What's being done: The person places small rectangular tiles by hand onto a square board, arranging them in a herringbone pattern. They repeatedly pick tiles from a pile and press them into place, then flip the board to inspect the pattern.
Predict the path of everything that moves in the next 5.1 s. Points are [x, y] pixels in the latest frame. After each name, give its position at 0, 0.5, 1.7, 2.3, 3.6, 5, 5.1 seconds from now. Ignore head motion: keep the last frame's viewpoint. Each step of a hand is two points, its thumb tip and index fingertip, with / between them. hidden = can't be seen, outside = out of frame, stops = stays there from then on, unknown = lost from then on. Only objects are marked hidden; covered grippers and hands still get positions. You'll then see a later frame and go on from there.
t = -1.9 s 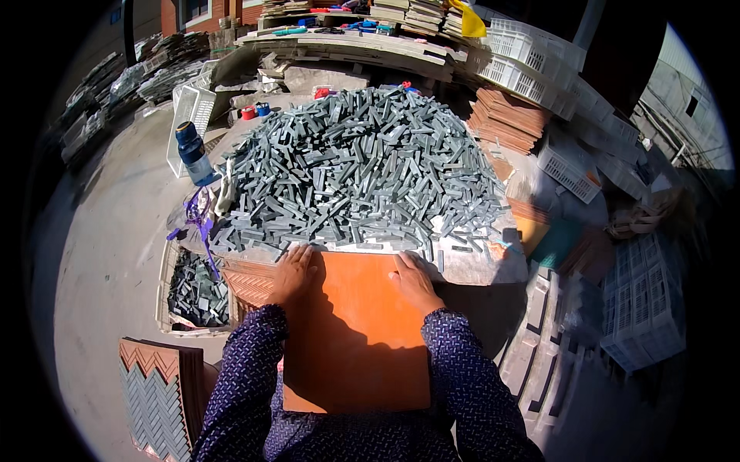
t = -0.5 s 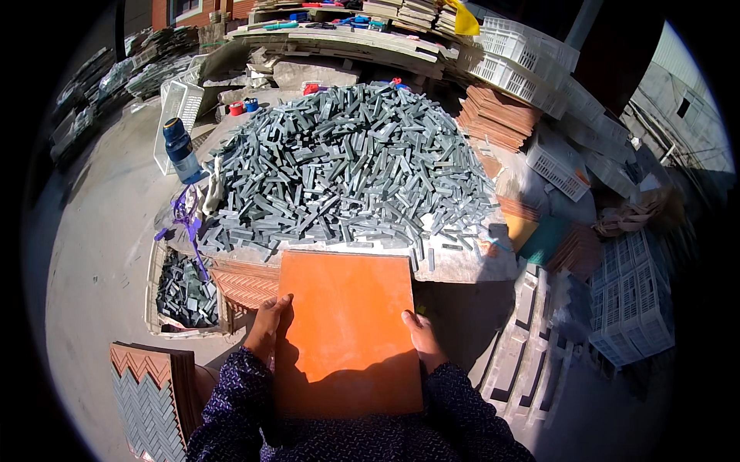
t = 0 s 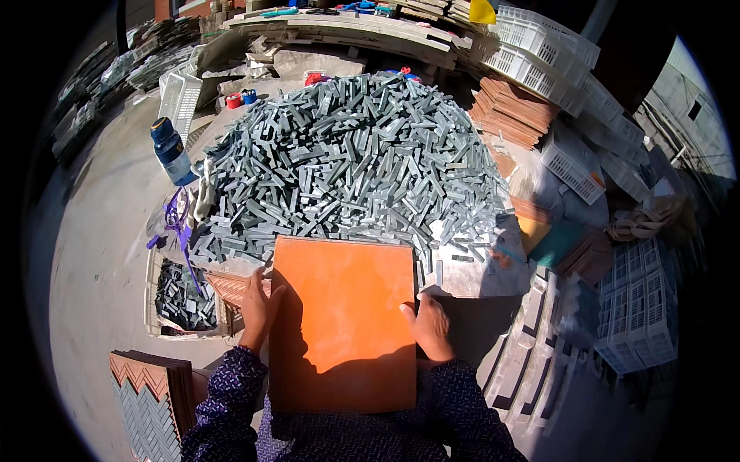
orange herringbone mold board: [343, 325] [344, 324] [359, 328] [352, 317] [340, 322] hidden hidden
left hand: [281, 282]/[272, 268] [303, 264]/[302, 240] [320, 316]/[330, 310] [304, 316]/[313, 312] [285, 301]/[289, 296] [262, 306]/[276, 290] [264, 308]/[276, 293]
right hand: [410, 302]/[420, 292] [390, 270]/[399, 251] [434, 314]/[423, 311] [426, 314]/[415, 313] [385, 316]/[381, 316] [394, 301]/[385, 289] [390, 305]/[381, 291]

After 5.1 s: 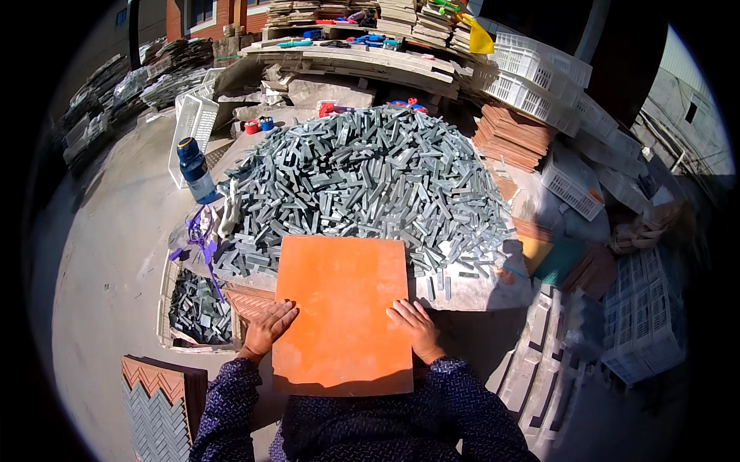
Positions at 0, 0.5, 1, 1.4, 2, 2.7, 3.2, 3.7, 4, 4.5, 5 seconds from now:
orange herringbone mold board: hidden hidden hidden hidden [343, 310] [347, 308] [350, 309] [346, 310] [341, 313] [339, 314] [351, 346]
pale orange herringbone mold board: [343, 315] [343, 312] [344, 312] [339, 314] [356, 214] [492, 188] [492, 228] [489, 227] [481, 226] stops
left hand: [284, 323]/[295, 308] [284, 327]/[293, 311] [267, 337]/[268, 317] [291, 359]/[278, 330] [223, 194]/[229, 160] [335, 296]/[322, 262] [335, 293]/[317, 261] [364, 315]/[352, 279] [360, 316]/[349, 282] [261, 321]/[259, 312] [271, 371]/[283, 371]
right hand: [401, 320]/[392, 306] [381, 324]/[394, 284] [392, 354]/[409, 328] [414, 369]/[418, 350] [407, 244]/[409, 235] [515, 249]/[503, 242] [505, 271]/[498, 275] [502, 275]/[503, 282] [424, 319]/[431, 296] [413, 331]/[417, 318] [425, 369]/[420, 366]

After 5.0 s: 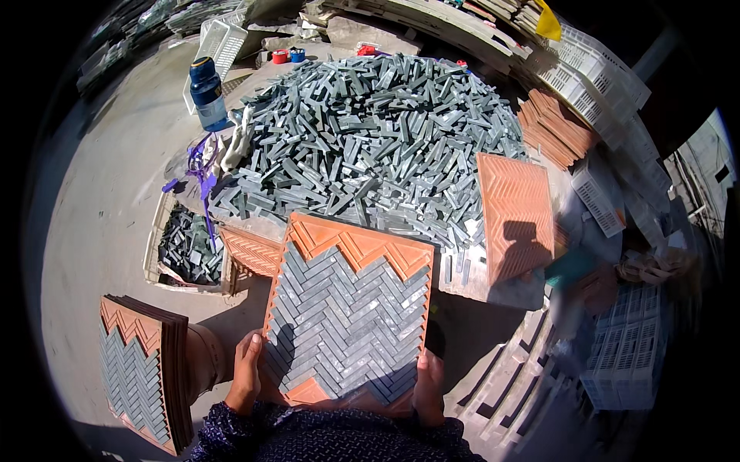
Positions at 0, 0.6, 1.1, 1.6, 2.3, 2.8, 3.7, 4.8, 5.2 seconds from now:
small gray rectangular tile: [447, 268] [447, 268] [447, 268] [447, 270] [417, 343] [311, 386] hidden hidden hidden
small gray rectangular tile: hidden hidden hidden hidden hidden hidden [431, 301] [374, 395] [360, 388]
left hand: [256, 332]/[269, 332] [307, 294]/[299, 255] [321, 295]/[314, 255] [317, 294]/[311, 253] [325, 294]/[317, 253] [332, 292]/[323, 251] [320, 293]/[315, 251] unknown
right hand: [422, 355]/[416, 349] [388, 320]/[414, 284] [343, 326]/[360, 285] [441, 281]/[450, 274] [421, 356]/[408, 345] [334, 387]/[325, 377] [424, 303]/[429, 295] [387, 400]/[387, 392] [368, 396]/[363, 385]

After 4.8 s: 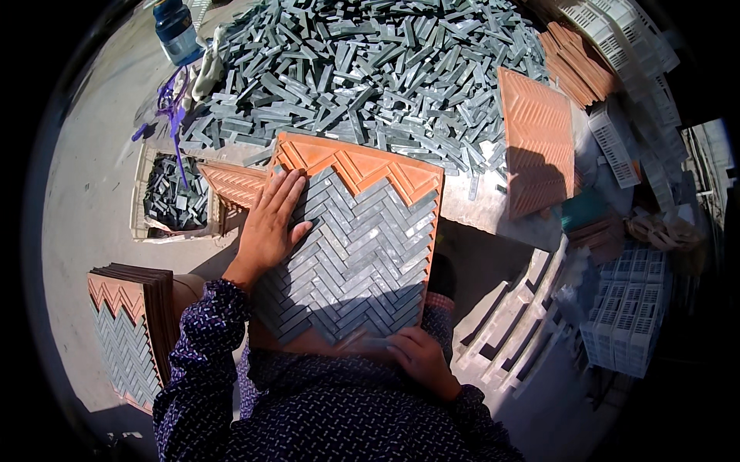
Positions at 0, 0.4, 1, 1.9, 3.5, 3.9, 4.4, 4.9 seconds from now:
small gray rectangular tile: [377, 343] [361, 336] [355, 338] hidden hidden hidden hidden hidden
small gray rectangular tile: [473, 187] [473, 187] [473, 187] [464, 228] [420, 322] hidden hidden hidden
small gray rectangular tile: hidden hidden hidden hidden hidden [444, 192] [438, 198] [396, 185]
right hand: [391, 348]/[391, 339] [369, 344]/[364, 332] [361, 346]/[360, 338] [464, 240]/[455, 233] [409, 319]/[412, 312] [441, 199]/[441, 190] [426, 199]/[440, 195] [389, 186]/[397, 188]

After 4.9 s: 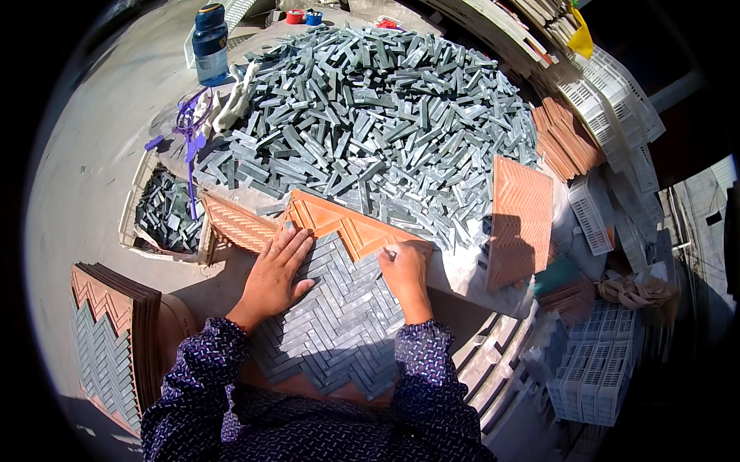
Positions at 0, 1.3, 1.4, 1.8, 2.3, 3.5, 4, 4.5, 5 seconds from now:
small gray rectangular tile: [388, 252] [353, 237] [353, 251] hidden hidden hidden hidden hidden hidden
small gray tile pieces: hidden [304, 335] [299, 334] [306, 336] [321, 375] hidden hidden hidden hidden
left hand: [312, 282]/[309, 238] [309, 342]/[322, 349] [304, 338]/[319, 344] [313, 342]/[324, 344] [316, 356]/[337, 369] [273, 214]/[273, 201] [292, 186]/[298, 143] [290, 251]/[299, 214] [298, 281]/[292, 238]
right hand: [382, 252]/[388, 254] [338, 236]/[349, 234] [342, 254]/[352, 249] [325, 353]/[327, 338] [326, 374]/[320, 361] [431, 308]/[428, 301] [418, 333]/[417, 327] [422, 334]/[421, 330] [321, 253]/[320, 249]

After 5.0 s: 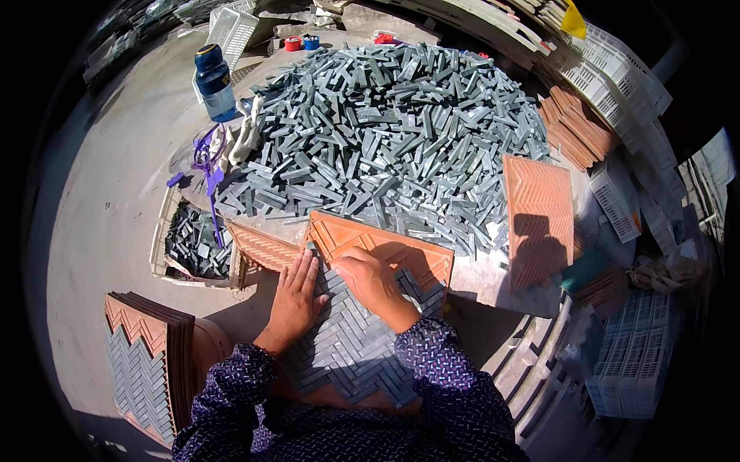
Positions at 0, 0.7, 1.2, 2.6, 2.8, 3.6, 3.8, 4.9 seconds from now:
left hand: [324, 299]/[315, 259] [336, 301]/[322, 262] [336, 302]/[322, 261] [337, 302]/[322, 262] [335, 301]/[322, 261] [328, 303]/[318, 263] [326, 302]/[316, 261] [326, 314]/[331, 299]
right hand: [342, 271]/[342, 268] [338, 258]/[340, 259] [339, 249]/[337, 245] [344, 254]/[344, 253] [339, 258]/[343, 260] [388, 314]/[393, 313] [461, 342]/[467, 341] [357, 275]/[354, 266]

